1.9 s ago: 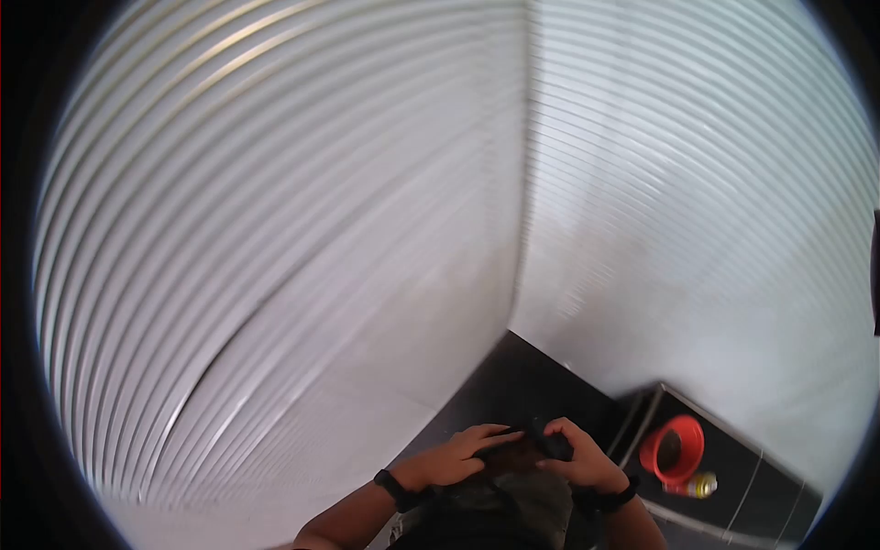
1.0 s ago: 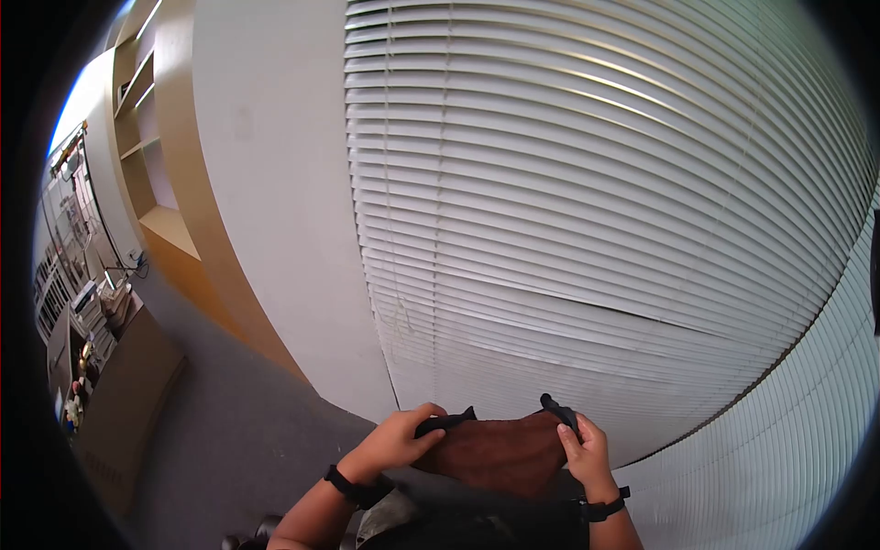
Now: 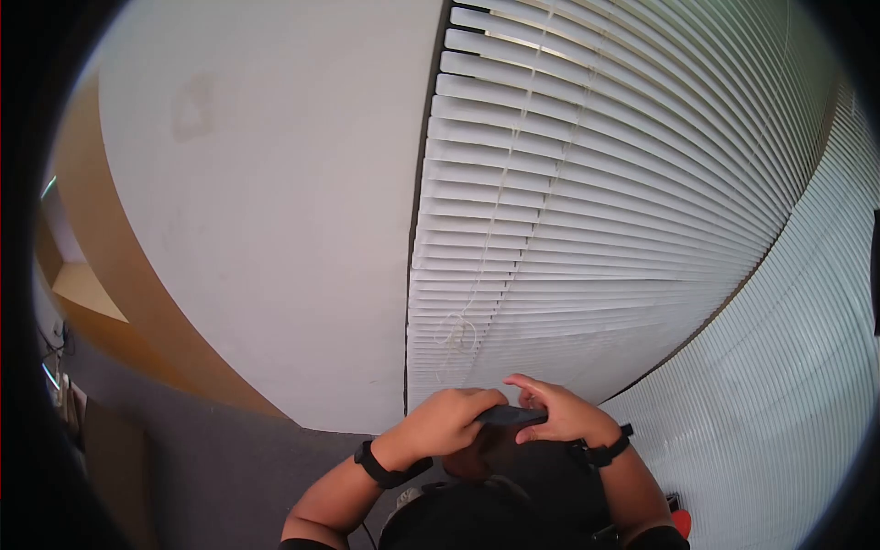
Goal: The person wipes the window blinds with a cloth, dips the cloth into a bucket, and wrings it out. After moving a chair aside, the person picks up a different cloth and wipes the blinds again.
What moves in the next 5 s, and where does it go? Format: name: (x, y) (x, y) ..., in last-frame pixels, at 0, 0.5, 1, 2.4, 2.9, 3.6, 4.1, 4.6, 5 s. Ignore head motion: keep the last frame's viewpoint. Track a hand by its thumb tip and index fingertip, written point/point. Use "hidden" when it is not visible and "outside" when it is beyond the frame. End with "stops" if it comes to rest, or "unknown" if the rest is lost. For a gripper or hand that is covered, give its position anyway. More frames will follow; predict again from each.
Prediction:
grey and brown cloth: (498, 429) (514, 390) (603, 302) (490, 198) (472, 239) (457, 279) (451, 301) (450, 309) (489, 285)
left hand: (486, 422)/(505, 406) (472, 381)/(519, 379) (521, 301)/(569, 291) (428, 212)/(441, 162) (424, 280)/(431, 233) (433, 321)/(428, 280) (432, 340)/(429, 304) (431, 354)/(451, 321) (473, 323)/(472, 294)
right hand: (514, 435)/(508, 403) (534, 387)/(525, 363) (660, 300)/(636, 284) (543, 201)/(513, 164) (495, 258)/(490, 218) (489, 289)/(469, 269) (479, 314)/(461, 299) (468, 316)/(455, 305) (498, 298)/(491, 290)

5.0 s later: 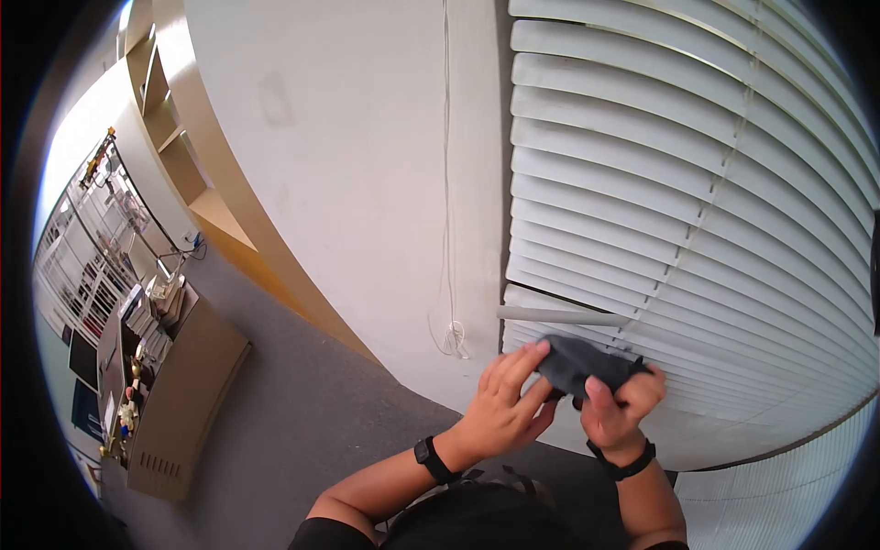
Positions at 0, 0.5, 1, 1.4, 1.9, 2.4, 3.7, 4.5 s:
grey and brown cloth: (583, 366) (550, 283) (553, 315) (554, 376) (654, 351) (606, 315) (550, 337) (614, 346)
left hand: (547, 399)/(554, 372) (523, 330)/(524, 295) (518, 377)/(528, 329) (507, 419)/(543, 394) (621, 320)/(647, 318) (614, 264)/(651, 280) (545, 288)/(620, 282) (551, 289)/(624, 284)
right hand: (589, 383)/(575, 379) (541, 320)/(536, 290) (532, 339)/(527, 320) (548, 397)/(557, 375) (627, 321)/(659, 301) (570, 324)/(582, 300) (514, 341)/(513, 323) (589, 346)/(612, 336)

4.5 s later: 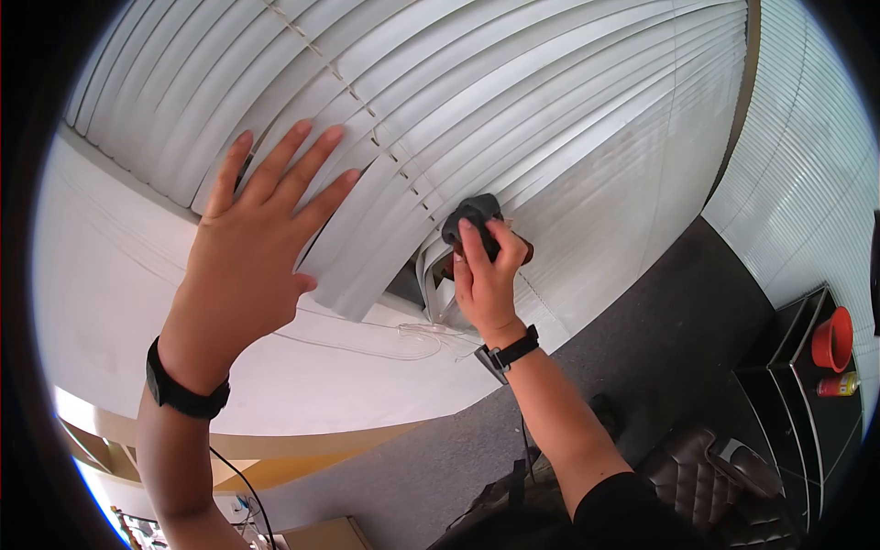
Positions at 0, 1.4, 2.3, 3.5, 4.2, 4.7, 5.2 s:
grey and brown cloth: (476, 228) (513, 223) (364, 176) (516, 308) (543, 336) (571, 367) (569, 349)
left hand: (311, 277)/(351, 180) (462, 430)/(461, 391) (448, 484)/(447, 468) (515, 399)/(520, 391) (489, 391)/(494, 385) (477, 391)/(485, 387) (476, 395)/(483, 392)
right hand: (459, 256)/(457, 225) (520, 238)/(521, 200) (384, 213)/(331, 194) (509, 320)/(505, 314) (540, 340)/(543, 331) (569, 366)/(576, 358) (565, 357)/(579, 340)

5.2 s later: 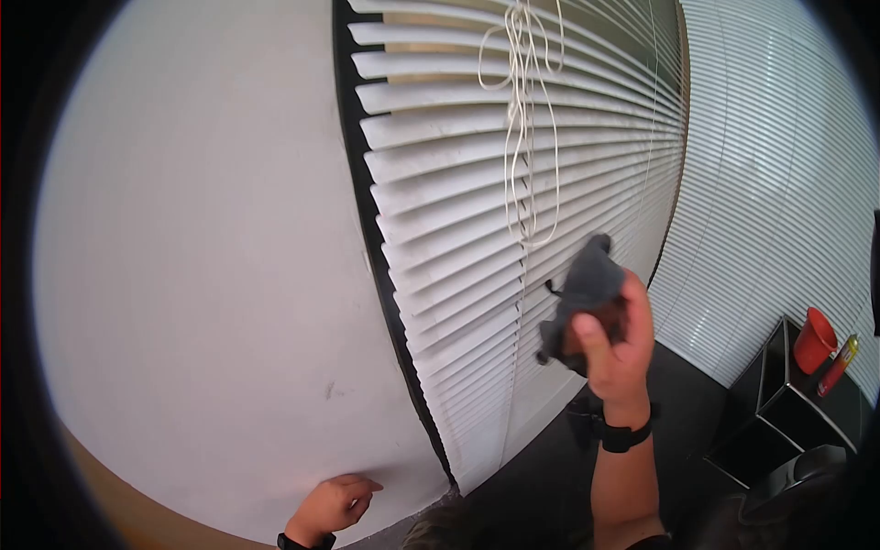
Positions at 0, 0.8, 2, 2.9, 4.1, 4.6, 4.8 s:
grey and brown cloth: (584, 302) (374, 117) (442, 420) (478, 491) (441, 348) (476, 332) (501, 320)
left hand: (365, 497)/(378, 492) (362, 485)/(375, 480) (363, 449)/(380, 441) (365, 455)/(378, 451) (358, 448)/(368, 444) unknown
right hand: (578, 322)/(600, 277) (376, 102)/(385, 57) (438, 426)/(441, 408) (475, 493)/(481, 482) (437, 354)/(440, 328) unknown

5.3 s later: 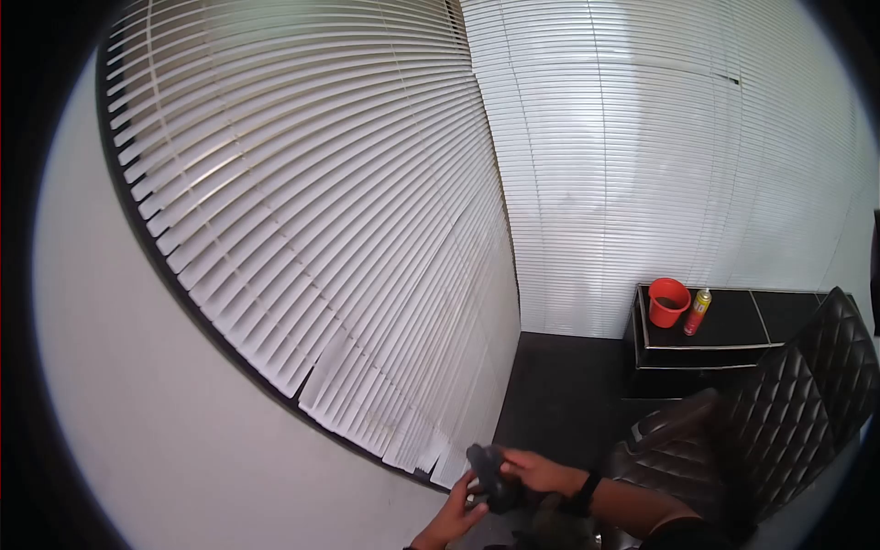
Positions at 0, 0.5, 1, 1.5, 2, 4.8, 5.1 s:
grey and brown cloth: (492, 477) (515, 502) (580, 482) (598, 417) (596, 335) (666, 298) (669, 297)
left hand: (486, 505)/(473, 476) (528, 518)/(510, 479) (566, 497)/(565, 458) (581, 422)/(577, 398) (579, 348)/(578, 334) (656, 298)/(660, 300) (658, 293)/(665, 295)
right hand: (497, 468)/(482, 452) (533, 516)/(517, 489) (607, 486)/(598, 474) (626, 419)/(621, 410) (619, 320)/(615, 318) (606, 430)/(624, 411) (629, 383)/(630, 392)

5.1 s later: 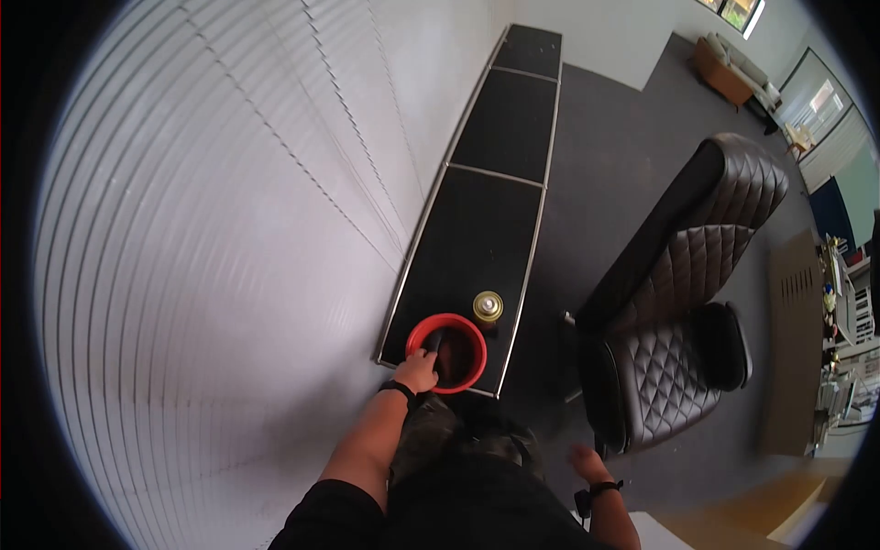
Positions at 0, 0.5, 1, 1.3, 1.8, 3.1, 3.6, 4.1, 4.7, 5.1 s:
grey and brown cloth: (443, 351) (450, 349) (454, 345) (454, 350) (445, 348) (443, 342) (443, 342) (444, 347) (462, 336) hidden
left hand: (434, 373)/(433, 354) (452, 380)/(457, 354) (444, 354)/(450, 342) (451, 351)/(447, 346) (446, 366)/(448, 349) (434, 334)/(432, 333) (436, 335)/(442, 336) (435, 338)/(440, 343) (434, 351)/(434, 345) (440, 369)/(432, 377)
right hand: (568, 456)/(570, 448) (550, 476)/(550, 469) (529, 470)/(534, 463) unknown

